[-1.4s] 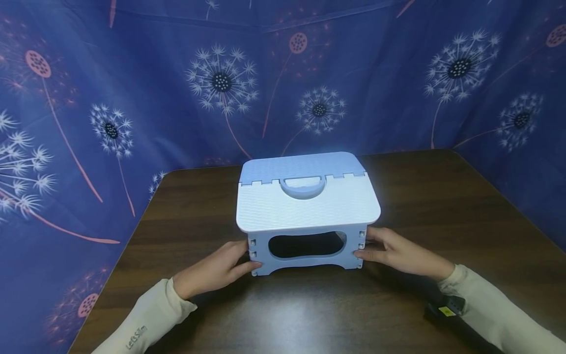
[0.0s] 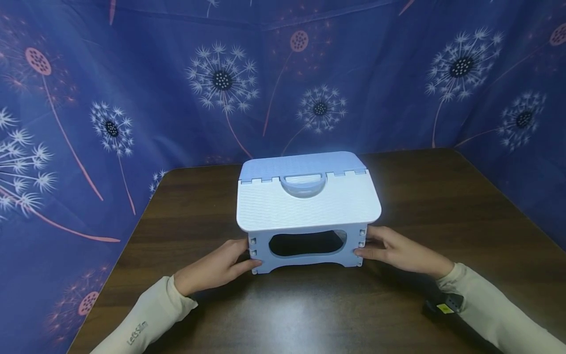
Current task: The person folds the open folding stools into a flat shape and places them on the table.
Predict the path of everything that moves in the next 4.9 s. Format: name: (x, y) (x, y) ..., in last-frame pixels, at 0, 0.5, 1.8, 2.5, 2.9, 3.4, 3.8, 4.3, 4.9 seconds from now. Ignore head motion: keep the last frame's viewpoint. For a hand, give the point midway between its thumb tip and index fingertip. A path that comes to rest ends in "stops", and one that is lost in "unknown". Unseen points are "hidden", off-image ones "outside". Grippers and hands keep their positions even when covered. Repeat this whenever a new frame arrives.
right hand: (360, 245) (359, 244) (358, 246) (361, 252) (363, 257) (355, 252) (356, 254) stops

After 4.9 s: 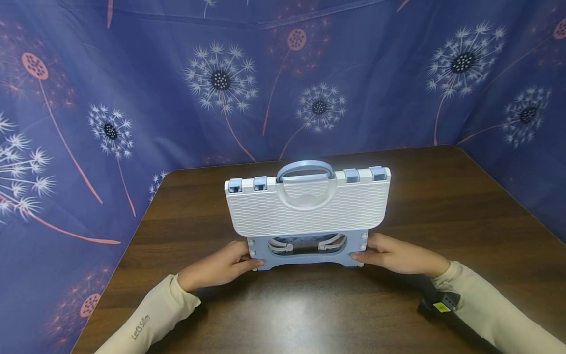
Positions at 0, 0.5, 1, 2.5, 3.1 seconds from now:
blue and white folding stool: (308, 216) (308, 217) (308, 217) (301, 203) (302, 213)
left hand: (273, 260) (274, 259) (265, 251) (259, 245) (268, 250)
right hand: (358, 258) (353, 252) (374, 240) (359, 237) (357, 254)

